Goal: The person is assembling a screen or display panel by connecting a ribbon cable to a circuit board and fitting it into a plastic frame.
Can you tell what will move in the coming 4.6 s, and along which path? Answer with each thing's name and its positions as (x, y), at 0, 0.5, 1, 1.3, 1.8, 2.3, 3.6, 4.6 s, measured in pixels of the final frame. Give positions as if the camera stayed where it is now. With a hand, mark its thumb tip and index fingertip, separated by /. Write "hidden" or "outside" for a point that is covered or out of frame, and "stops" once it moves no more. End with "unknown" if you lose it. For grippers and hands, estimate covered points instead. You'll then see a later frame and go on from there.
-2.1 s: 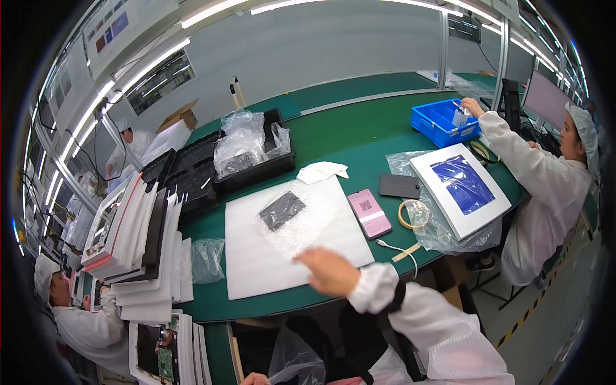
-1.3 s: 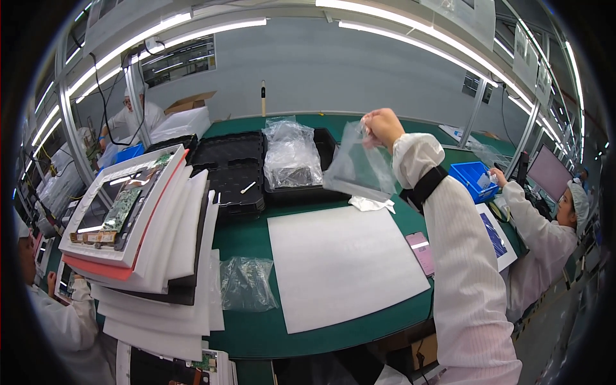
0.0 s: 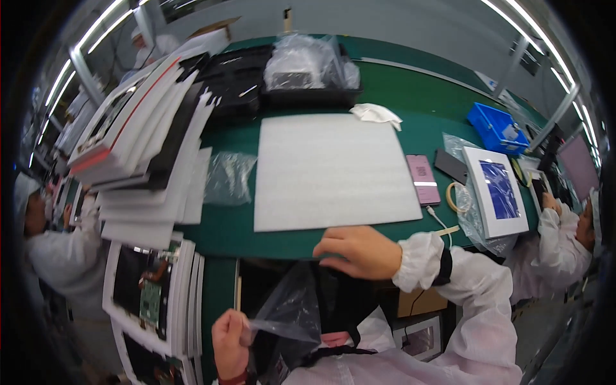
large clear plastic bag: (287, 308) (283, 300) (298, 291) (290, 297) (285, 302) (290, 286) (288, 306) (268, 301)
black plastic back cover with red wire: hidden (293, 339) (290, 321) (283, 325) (284, 324) (297, 321) (301, 322) (329, 348)
left hand: (237, 312)/(244, 327) (245, 301)/(257, 316) (260, 285)/(270, 298) (247, 289)/(258, 301) (228, 291)/(240, 303) (284, 296)/(292, 304) (291, 381)/(286, 383) (278, 376)/(272, 368)
right hand: (326, 263)/(325, 256) (299, 326)/(296, 306) (291, 342)/(296, 335) (306, 334)/(301, 324) (317, 343)/(318, 337) (297, 307)/(299, 304) (317, 294)/(308, 299) (395, 309)/(382, 298)

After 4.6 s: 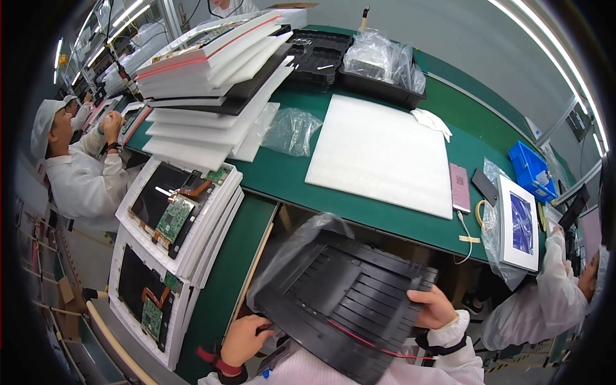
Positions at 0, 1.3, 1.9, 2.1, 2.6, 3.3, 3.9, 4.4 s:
large clear plastic bag: (287, 258) (317, 123) (503, 211) (489, 209) (487, 214) stops
black plastic back cover with red wire: (346, 303) (520, 209) (552, 295) (545, 256) (438, 153) (403, 160) stops
left hand: (271, 331)/(268, 322) (275, 149)/(283, 92) (490, 251)/(520, 225) (472, 246)/(492, 203) (398, 268)/(396, 253) (399, 351)/(401, 354) (382, 360)/(379, 358) (372, 336)/(369, 338)
right hand: (411, 292)/(401, 280) (525, 271)/(525, 261) (528, 348)/(531, 339) (532, 315)/(534, 304) (459, 184)/(452, 179) (363, 299)/(347, 292) (362, 309)/(358, 308) (364, 301)/(355, 305)

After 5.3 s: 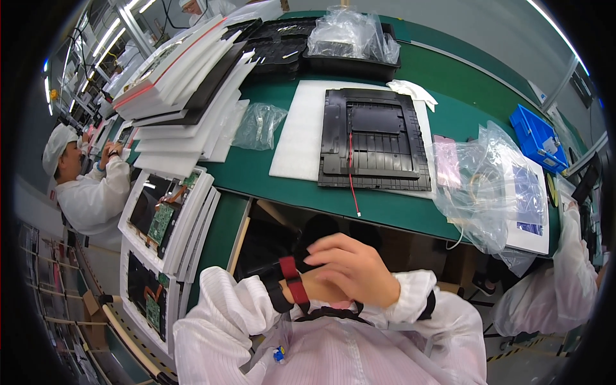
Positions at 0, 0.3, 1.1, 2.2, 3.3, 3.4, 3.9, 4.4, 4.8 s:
black plastic back cover with red wire: (373, 138) (373, 138) (373, 138) (373, 138) (373, 138) (373, 138) (373, 138) (380, 136) (389, 109)
left hand: (349, 279)/(348, 284) (348, 260)/(349, 261) (339, 256)/(340, 261) (309, 265)/(305, 265) (271, 159)/(277, 158) (270, 149)/(277, 139) (317, 149)/(315, 150) (324, 148)/(324, 157) (305, 137)/(314, 147)
right hand: (320, 281)/(311, 267) (295, 295)/(300, 282) (285, 291)/(287, 287) (291, 275)/(286, 259) (288, 276)/(282, 264) (318, 264)/(315, 249) (365, 207)/(368, 179) (364, 192)/(360, 165) (384, 145)/(379, 119)

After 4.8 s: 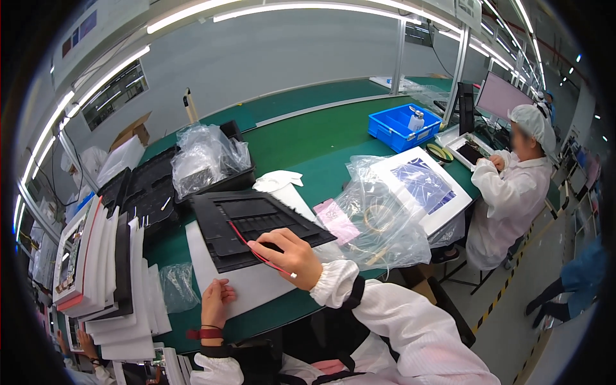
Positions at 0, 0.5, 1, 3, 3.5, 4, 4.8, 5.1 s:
black plastic back cover with red wire: (258, 226) (257, 232) (253, 248) (223, 168) stops
white-framed display panel with circuit boards: (75, 250) (75, 250) (75, 250) (75, 250) (74, 254) (72, 255) (43, 229) (168, 239)
left hand: (214, 279)/(226, 281) (225, 322)/(224, 318) (201, 338)/(194, 332) (124, 312)/(120, 311) (67, 287)/(78, 304) (62, 285)/(68, 300) unknown
right hand: (271, 260)/(254, 247) (271, 270)/(254, 259) (282, 290)/(262, 284) (241, 175)/(237, 185) (247, 189)/(253, 184) (224, 217)/(227, 207) (252, 284)/(248, 270) (307, 243)/(309, 224)

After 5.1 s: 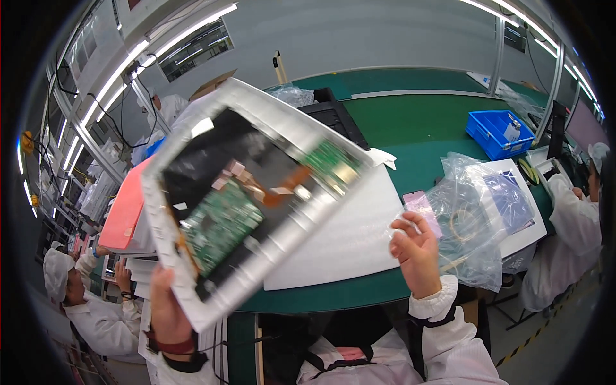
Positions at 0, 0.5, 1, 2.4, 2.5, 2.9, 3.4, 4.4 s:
white-framed display panel with circuit boards: (248, 197) (341, 243) (338, 238) stops
short white ribbon cable with blue tip: (245, 158) (245, 158) (245, 158) (245, 158) (245, 158) (248, 159) (237, 156) (266, 310)
left hand: (162, 271)/(174, 251) (291, 274)/(295, 259) (277, 270)/(274, 257) (231, 172)/(228, 172) (232, 172)/(229, 172) (243, 164)/(237, 166) (232, 164)/(229, 165) (270, 312)/(263, 316)
right hand: (398, 235)/(404, 214) (443, 249)/(455, 231) (424, 251)/(425, 242) (424, 269)/(427, 261) (422, 268)/(425, 259) (421, 264)/(425, 259) (420, 266)/(424, 261) (364, 309)/(366, 292)

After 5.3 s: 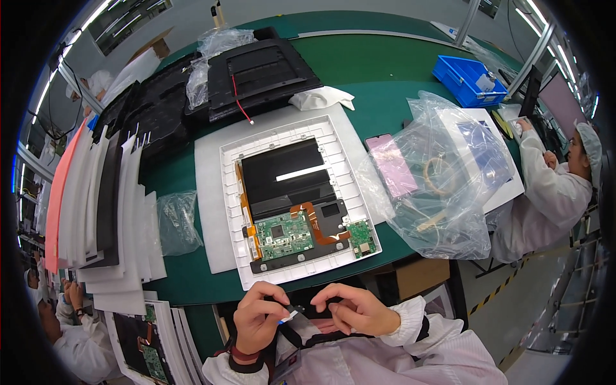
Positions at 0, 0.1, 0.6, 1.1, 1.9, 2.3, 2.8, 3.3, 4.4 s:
short white ribbon cable with blue tip: (290, 316) (295, 314) (298, 311) (312, 277) (378, 209) (377, 207) (375, 212) stops
left hand: (289, 309)/(286, 310) (296, 307)/(294, 308) (299, 304)/(297, 305) (289, 285)/(296, 282) (279, 289)/(270, 284) (259, 271)/(250, 266) (283, 224)/(277, 225) (283, 223)/(276, 229) (283, 214)/(273, 218)
right hand: (331, 311)/(316, 310) (330, 307)/(317, 307) (308, 299)/(304, 309) (324, 270)/(326, 272) (379, 212)/(379, 212) (380, 209)/(379, 211) (374, 216)/(374, 216) stops

